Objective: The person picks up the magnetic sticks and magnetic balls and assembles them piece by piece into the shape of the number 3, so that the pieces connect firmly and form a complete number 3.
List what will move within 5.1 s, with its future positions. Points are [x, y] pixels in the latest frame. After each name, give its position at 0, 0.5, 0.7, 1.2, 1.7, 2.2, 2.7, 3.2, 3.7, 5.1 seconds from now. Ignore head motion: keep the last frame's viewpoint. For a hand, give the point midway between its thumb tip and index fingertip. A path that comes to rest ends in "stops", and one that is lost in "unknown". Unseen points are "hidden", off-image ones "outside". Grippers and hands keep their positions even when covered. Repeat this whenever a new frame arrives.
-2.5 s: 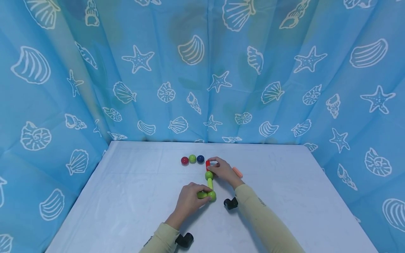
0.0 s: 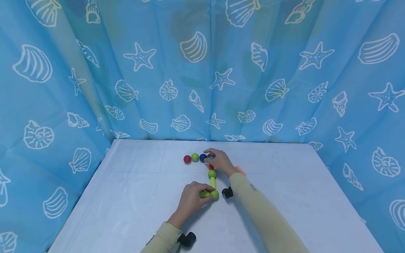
dark blue magnetic ball: [203, 157] [203, 157] [204, 157] [206, 156] [211, 153] [212, 156] [211, 156] [211, 157] [213, 158] [215, 158]
right hand: [207, 155] [207, 155] [207, 155] [210, 153] [214, 152] [215, 154] [215, 154] [214, 154] [215, 155] [226, 158]

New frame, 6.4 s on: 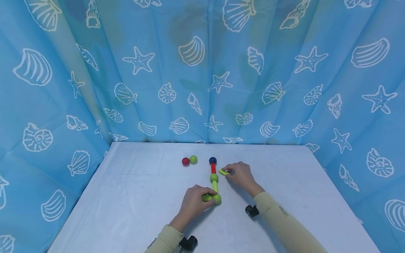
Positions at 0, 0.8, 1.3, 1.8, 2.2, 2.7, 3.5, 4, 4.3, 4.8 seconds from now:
lime green magnetic stick: [224, 172] [225, 170] [219, 161] [208, 158] [205, 158] stops
right hand: [226, 171] [227, 169] [223, 161] [211, 157] [208, 158] [209, 158] [210, 159] [211, 159] [215, 157] [218, 158]

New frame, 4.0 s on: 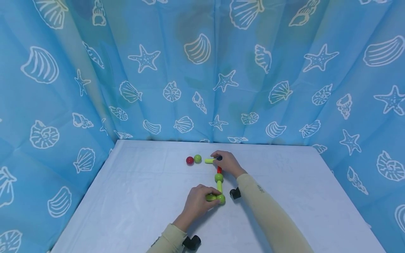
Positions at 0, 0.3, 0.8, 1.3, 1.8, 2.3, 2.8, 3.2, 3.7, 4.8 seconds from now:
left hand: [223, 194] [223, 194] [223, 194] [223, 192] [205, 172] [197, 159] [199, 156] [202, 157] stops

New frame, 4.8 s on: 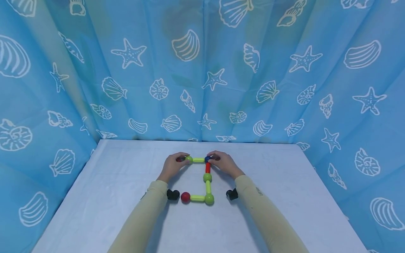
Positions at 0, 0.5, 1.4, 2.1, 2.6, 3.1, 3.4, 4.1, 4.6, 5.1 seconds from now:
peach magnetic stick: hidden hidden hidden [232, 173] [226, 177] [224, 178] [224, 177] [218, 171] [208, 170] [197, 174]
right hand: [211, 157] [211, 157] [228, 162] [234, 171] [228, 175] [227, 176] [226, 175] [220, 170] [210, 169] [201, 173]

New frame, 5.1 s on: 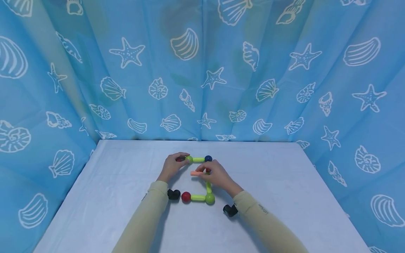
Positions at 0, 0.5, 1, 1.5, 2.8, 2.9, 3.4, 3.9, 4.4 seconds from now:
left hand: [193, 157] [193, 157] [193, 157] [193, 157] [193, 156] [193, 156] [190, 156] [186, 160] [186, 162]
right hand: [201, 172] [201, 174] [201, 175] [202, 175] [209, 174] stops

